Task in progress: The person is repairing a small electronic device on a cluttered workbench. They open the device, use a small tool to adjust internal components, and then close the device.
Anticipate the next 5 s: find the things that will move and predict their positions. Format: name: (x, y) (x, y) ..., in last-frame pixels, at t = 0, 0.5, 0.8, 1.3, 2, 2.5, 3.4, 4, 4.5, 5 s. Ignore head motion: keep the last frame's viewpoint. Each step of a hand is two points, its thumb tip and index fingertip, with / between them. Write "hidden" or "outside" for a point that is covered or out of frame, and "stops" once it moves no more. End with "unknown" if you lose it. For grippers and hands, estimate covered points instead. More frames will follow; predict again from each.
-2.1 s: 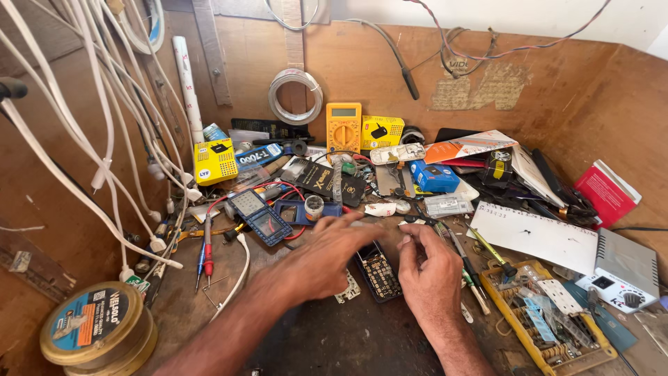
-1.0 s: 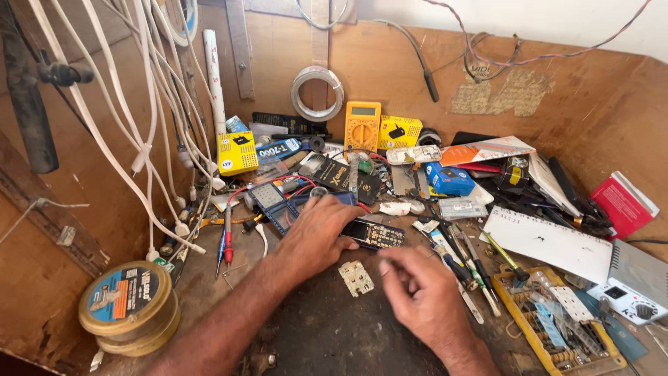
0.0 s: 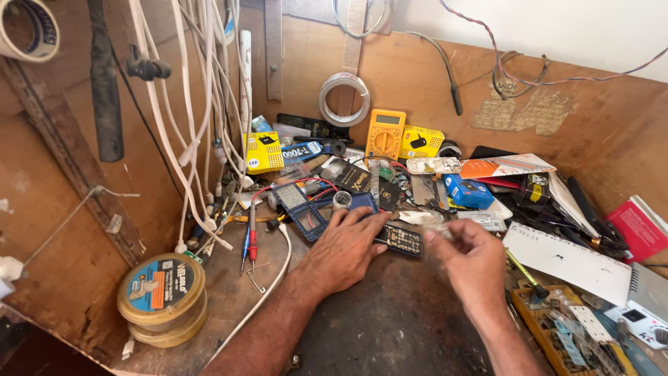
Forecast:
black keypad phone body: (388, 237) (389, 241) (394, 245) (402, 251) (392, 244) stops
white keypad membrane sheet: (433, 229) (422, 235) (406, 224) (406, 229) (416, 235) (407, 246) (401, 246) stops
left hand: (385, 250)/(390, 212) (378, 245)/(389, 211) (416, 224)/(404, 213) (395, 227)/(394, 204) (394, 253)/(396, 214) (383, 253)/(392, 214) (382, 253)/(390, 218) stops
right hand: (429, 235)/(434, 235) (419, 240)/(419, 228) (422, 236)/(422, 223) (429, 226)/(424, 212) (426, 234)/(425, 231) (418, 241)/(419, 241) (410, 242)/(412, 243) stops

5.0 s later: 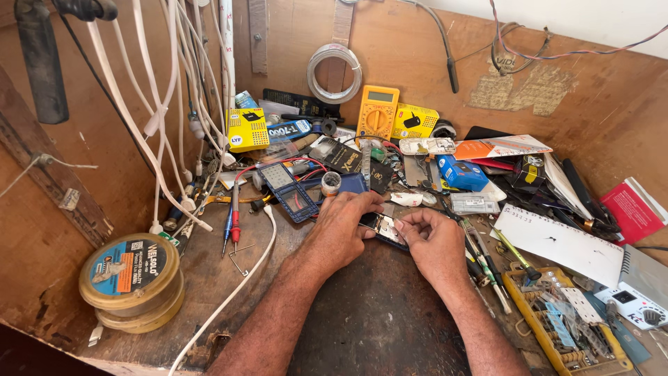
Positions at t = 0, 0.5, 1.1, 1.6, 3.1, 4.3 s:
left hand: (373, 236)/(380, 200) (372, 235)/(380, 200) (372, 236)/(381, 201) (386, 250)/(396, 226) (378, 259)/(386, 233) (379, 258)/(387, 234)
right hand: (398, 225)/(402, 226) (397, 225)/(402, 227) (395, 227)/(402, 226) (404, 227)/(404, 223) (405, 223)/(410, 222) (413, 248)/(409, 230)

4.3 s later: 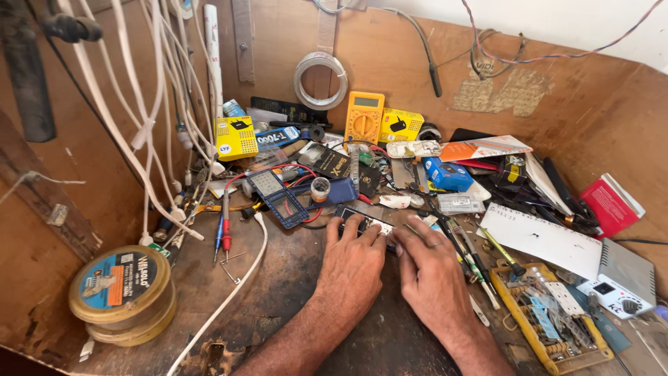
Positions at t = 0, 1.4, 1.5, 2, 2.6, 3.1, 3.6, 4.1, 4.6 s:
right hand: (402, 251)/(398, 233) (433, 241)/(429, 226) (430, 243)/(425, 228) (418, 244)/(415, 227) (402, 253)/(402, 229) (410, 261)/(403, 241) (412, 255)/(408, 234) (401, 250)/(408, 221) (390, 256)/(392, 230)

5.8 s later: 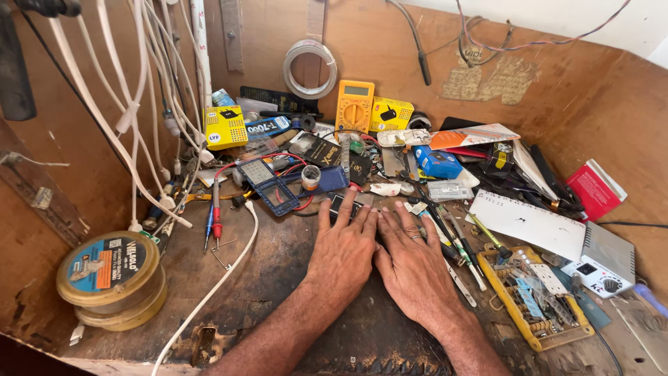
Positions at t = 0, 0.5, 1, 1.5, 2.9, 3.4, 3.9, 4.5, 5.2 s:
right hand: (377, 248)/(382, 215) (379, 253)/(384, 217) (383, 250)/(388, 224) (399, 243)/(394, 219) (387, 218)/(394, 217) stops

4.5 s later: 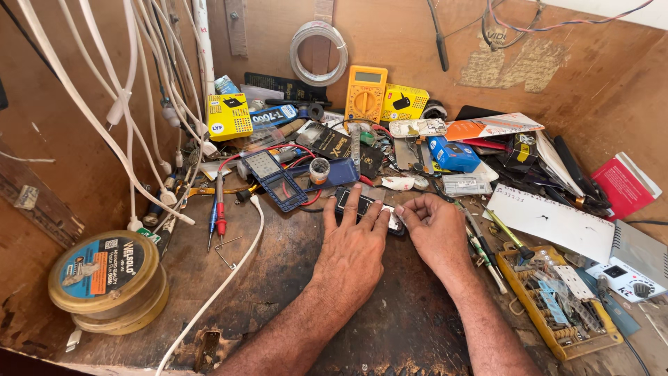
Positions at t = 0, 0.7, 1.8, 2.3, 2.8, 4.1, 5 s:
left hand: (368, 248)/(382, 208) (369, 248)/(382, 208) (371, 247)/(378, 209) (379, 245)/(382, 208) (377, 243)/(382, 206) (365, 240)/(368, 183) (374, 240)/(370, 189)
right hand: (401, 212)/(406, 213) (401, 212)/(406, 212) (421, 213)/(415, 202) (403, 241)/(405, 212) (397, 240)/(400, 209) (400, 240)/(399, 212) (395, 243)/(398, 211)

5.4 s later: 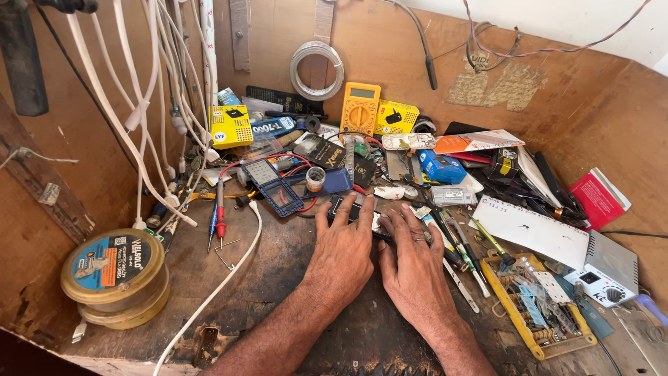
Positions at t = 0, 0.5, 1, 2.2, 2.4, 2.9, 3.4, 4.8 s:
blue phone front cover with grey keypad: (271, 187) (271, 187) (271, 187) (271, 187) (271, 187) (271, 187) (271, 187) (268, 160)
left hand: (369, 243)/(365, 195) (368, 243)/(364, 195) (367, 243)/(364, 195) (362, 244)/(364, 195) (360, 243)/(365, 192) (354, 239)/(362, 191) (315, 194)/(308, 167) (265, 161)/(241, 148)

